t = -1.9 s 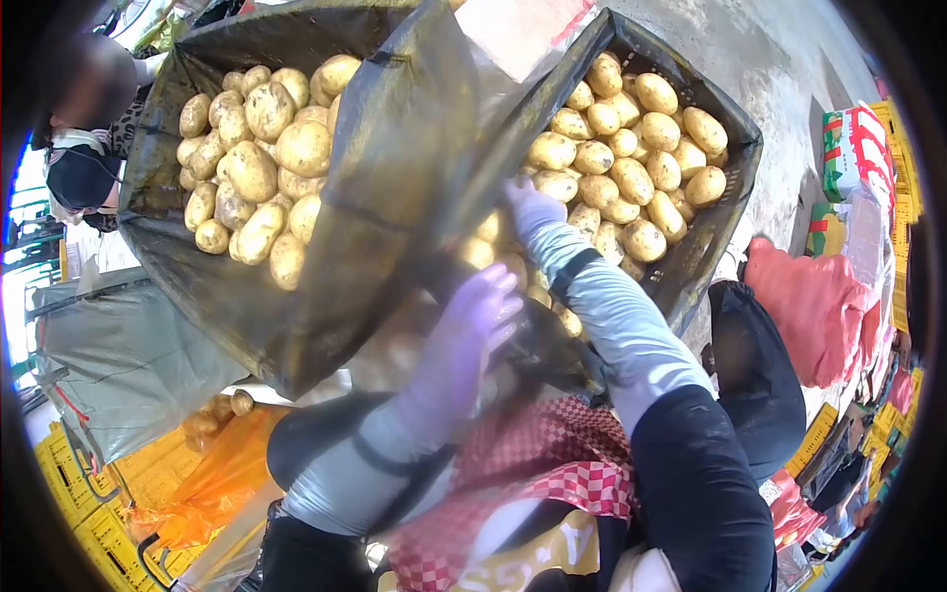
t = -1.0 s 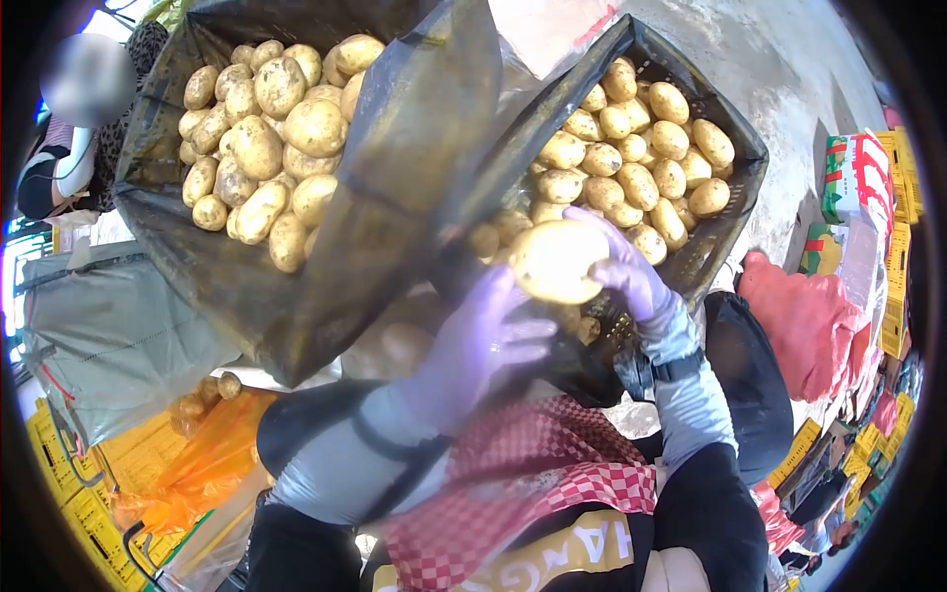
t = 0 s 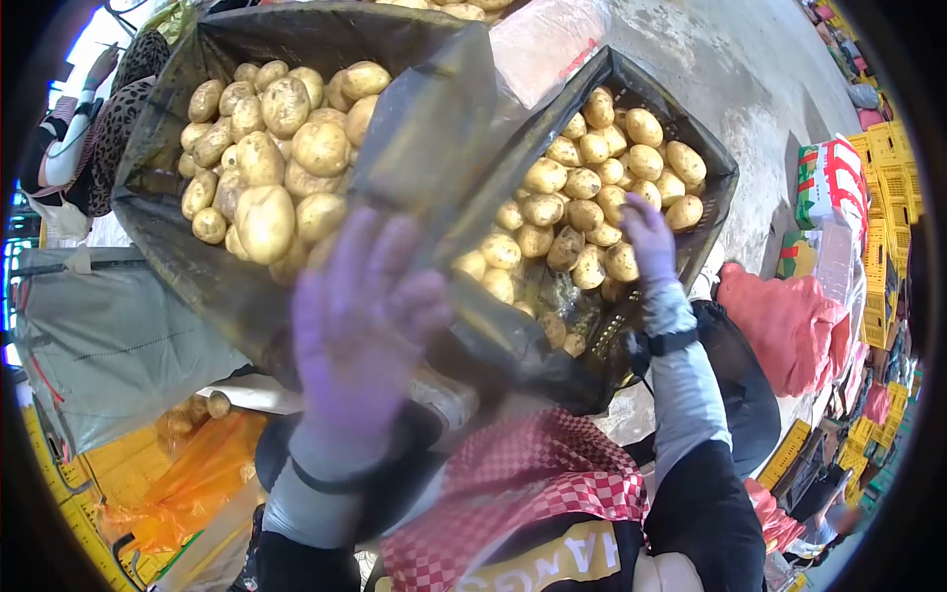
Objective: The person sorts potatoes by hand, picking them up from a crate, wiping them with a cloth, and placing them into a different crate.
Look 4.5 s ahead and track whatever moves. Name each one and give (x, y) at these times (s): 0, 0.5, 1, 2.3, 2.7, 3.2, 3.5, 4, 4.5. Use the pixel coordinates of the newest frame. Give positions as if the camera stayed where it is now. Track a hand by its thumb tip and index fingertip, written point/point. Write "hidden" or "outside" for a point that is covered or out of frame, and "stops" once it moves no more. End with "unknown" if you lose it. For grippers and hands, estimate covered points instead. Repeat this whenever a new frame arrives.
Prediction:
yellow potato: hidden (536, 204) (537, 302) hidden hidden hidden hidden hidden hidden
round yellow potato: hidden hidden hidden (584, 208) (563, 274) (545, 314) (452, 274) (290, 169) hidden
long yellow potato: hidden hidden hidden hidden hidden hidden (619, 206) (610, 197) (550, 319)
left hand: (305, 276)/(377, 216) (463, 278)/(481, 266) (512, 299)/(541, 285) (435, 259)/(484, 246) (541, 338)/(525, 281) (535, 325)/(528, 270) (408, 274)/(438, 227) (396, 258)/(457, 235) (519, 308)/(549, 308)
right hand: (626, 210)/(627, 195) (525, 212)/(556, 191) (531, 328)/(556, 256) (589, 224)/(575, 195) (596, 247)/(545, 271) (543, 352)/(544, 277) (597, 215)/(606, 196) (603, 207)/(624, 182) (582, 267)/(561, 262)

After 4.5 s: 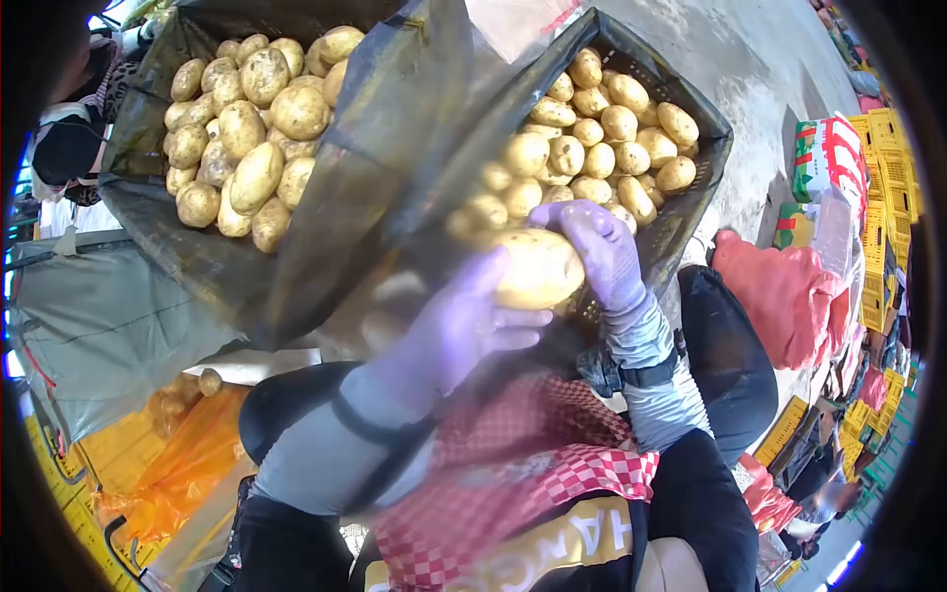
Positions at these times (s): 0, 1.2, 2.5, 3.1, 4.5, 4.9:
long yellow potato: (530, 268) (491, 264) (209, 89) (209, 89) hidden hidden
smooth oval potato: hidden hidden (496, 198) (502, 185) (174, 79) (162, 90)
left hand: (495, 255)/(529, 259) (474, 269)/(502, 246) (422, 234)/(453, 228) (461, 252)/(467, 237) (205, 109)/(194, 67) (228, 113)/(227, 83)
right hand: (564, 216)/(542, 211) (562, 253)/(534, 210) (513, 224)/(493, 198) (530, 219)/(509, 174) (633, 224)/(617, 202) (721, 119)/(693, 97)

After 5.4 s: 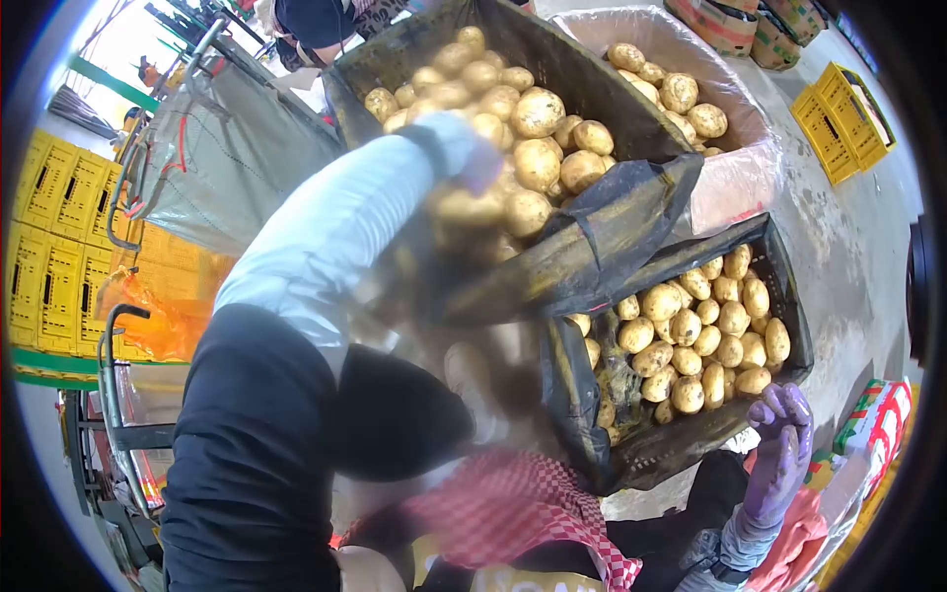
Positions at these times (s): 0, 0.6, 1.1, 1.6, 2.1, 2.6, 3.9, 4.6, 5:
grey-purple cloth: hidden hidden hidden (679, 572) (679, 572) (682, 572) (788, 385) (778, 394) (756, 391)
yellow potato: hidden hidden hidden hidden hidden hidden (640, 293) (688, 426) (690, 424)
left hand: (473, 201)/(491, 176) (495, 237)/(504, 226) (298, 409)/(277, 344) (329, 397)/(344, 328) (687, 535)/(715, 468) (702, 515)/(719, 456) (662, 317)/(680, 284) (726, 463)/(758, 421) (748, 422)/(755, 418)
right hand: (792, 431)/(789, 387) (783, 470)/(786, 421) (757, 465)/(752, 415) unknown

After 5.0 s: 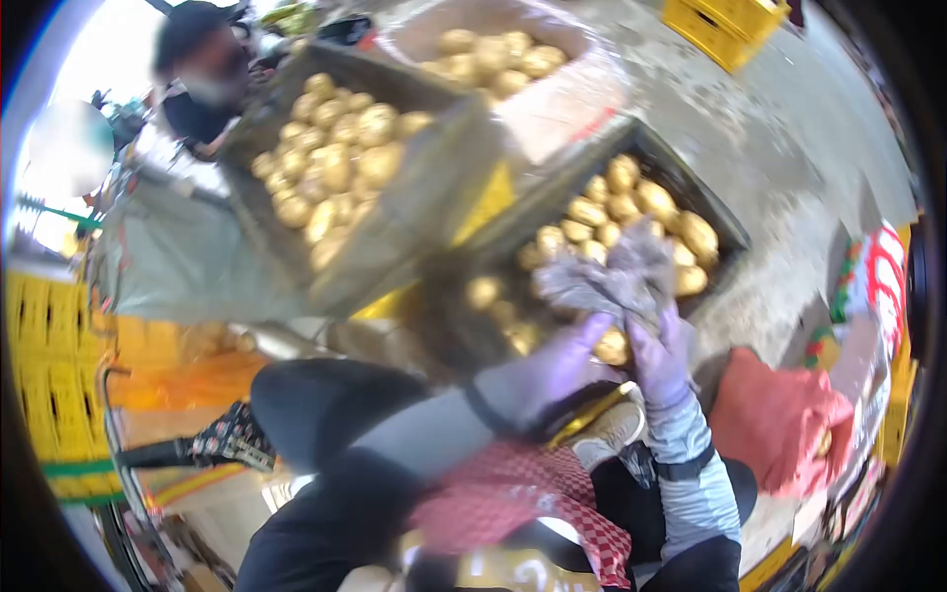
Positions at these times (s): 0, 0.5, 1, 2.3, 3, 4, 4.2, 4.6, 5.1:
grey-purple cloth: (614, 277) (744, 307) (765, 307) (735, 277) (713, 286) (765, 323) (759, 321) (640, 289) (607, 315)
yellow potato: (608, 345) (313, 145) (310, 183) hidden hidden hidden hidden hidden hidden
speckled round potato: hidden hidden (548, 275) (660, 321) (100, 360) hidden hidden hidden hidden
speckled oval potato: hidden hidden hidden hidden hidden (573, 294) (575, 292) (588, 294) (613, 298)
left hand: (605, 310)/(635, 307) (310, 168)/(363, 149) (553, 294)/(556, 263) (646, 294)/(680, 303) (111, 373)/(85, 339) (570, 305)/(567, 277) (586, 298)/(579, 283) (636, 314)/(659, 296) (635, 336)/(652, 306)
right hand: (633, 319)/(631, 291) (770, 330)/(775, 301) (769, 343)/(795, 304) (732, 286)/(720, 270) (756, 301)/(750, 265) (771, 353)/(781, 328) (761, 363)/(775, 336) (652, 281)/(661, 252) (657, 283)/(651, 259)

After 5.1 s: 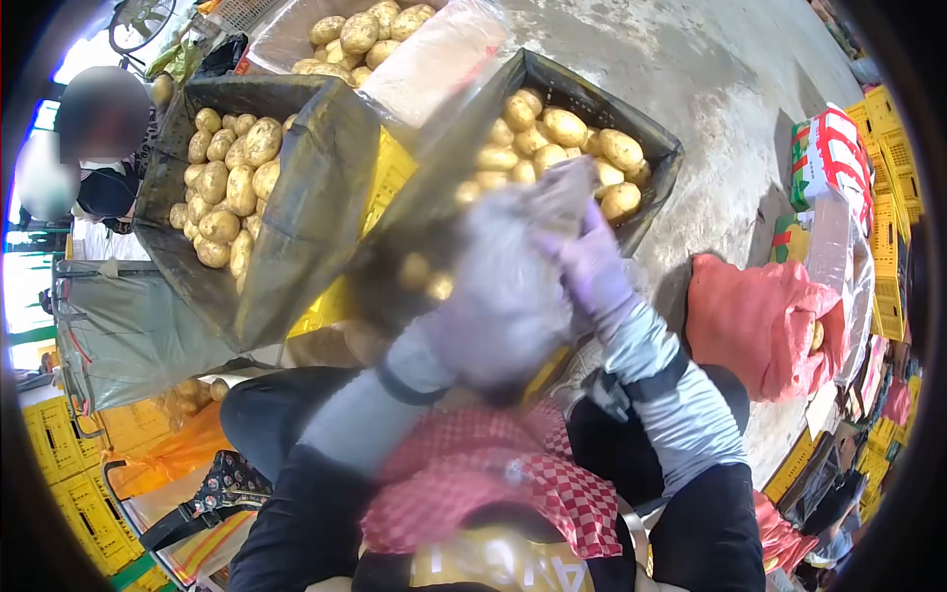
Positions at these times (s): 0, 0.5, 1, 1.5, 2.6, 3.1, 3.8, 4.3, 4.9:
grey-purple cloth: (515, 266) (643, 232) (619, 237) (666, 232) (675, 203) (661, 211) (589, 208) (467, 205) (602, 201)
speckled oval potato: (531, 242) (565, 243) (543, 258) (219, 204) hidden hidden hidden hidden hidden
pale yellow potato: hidden hidden hidden hidden (416, 275) (489, 238) (516, 232) (485, 228) (244, 207)
left hand: (547, 283)/(559, 245) (549, 261)/(571, 234) (565, 288)/(562, 230) (246, 243)/(190, 203) (455, 294)/(449, 286) (485, 260)/(490, 255) (497, 318)/(480, 203) (431, 280)/(409, 201) (284, 206)/(254, 172)
right hand: (564, 216)/(554, 191) (647, 198)/(619, 177) (583, 234)/(573, 201) (715, 194)/(685, 162) (702, 210)/(687, 183) (700, 206)/(666, 176) (586, 148)/(550, 137) (456, 209)/(431, 191) (651, 153)/(613, 123)

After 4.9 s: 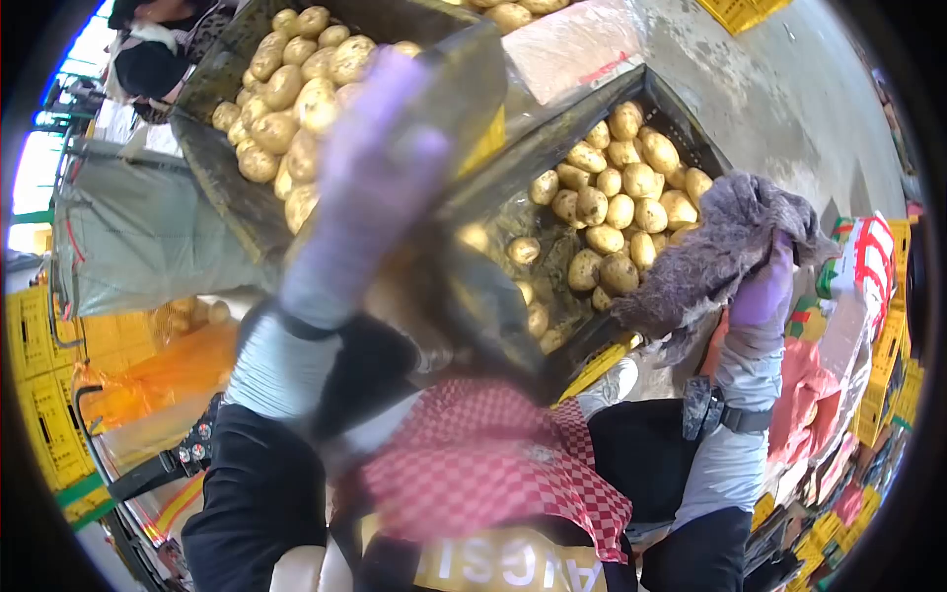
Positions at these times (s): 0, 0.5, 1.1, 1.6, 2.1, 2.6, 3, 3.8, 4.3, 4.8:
grey-purple cloth: (725, 252) (745, 263) (747, 265) (656, 231) (604, 212) (646, 171) (558, 207) (780, 277) (789, 301) (614, 270)
blotchy yellow potato: hidden hidden hidden (597, 213) (544, 216) (565, 199) hidden hidden hidden hidden
small yellow potato: hidden hidden hidden hidden hidden hidden hidden (549, 291) (530, 322) hidden
left hand: (433, 136)/(413, 80) (505, 250)/(499, 247) (504, 263)/(503, 245) (634, 254)/(632, 183) (576, 269)/(562, 175) (582, 248)/(550, 140) (562, 216)/(557, 157) (567, 266)/(572, 259) (543, 317)/(541, 310) (629, 331)/(656, 251)
right hand: (780, 231)/(755, 190) (790, 258)/(775, 230) (794, 266)/(771, 231) (656, 224)/(655, 170) (580, 224)/(604, 159) (622, 198)/(590, 179) (563, 232)/(555, 189) (826, 271)/(829, 244) (815, 301)/(813, 273) (605, 294)/(639, 217)

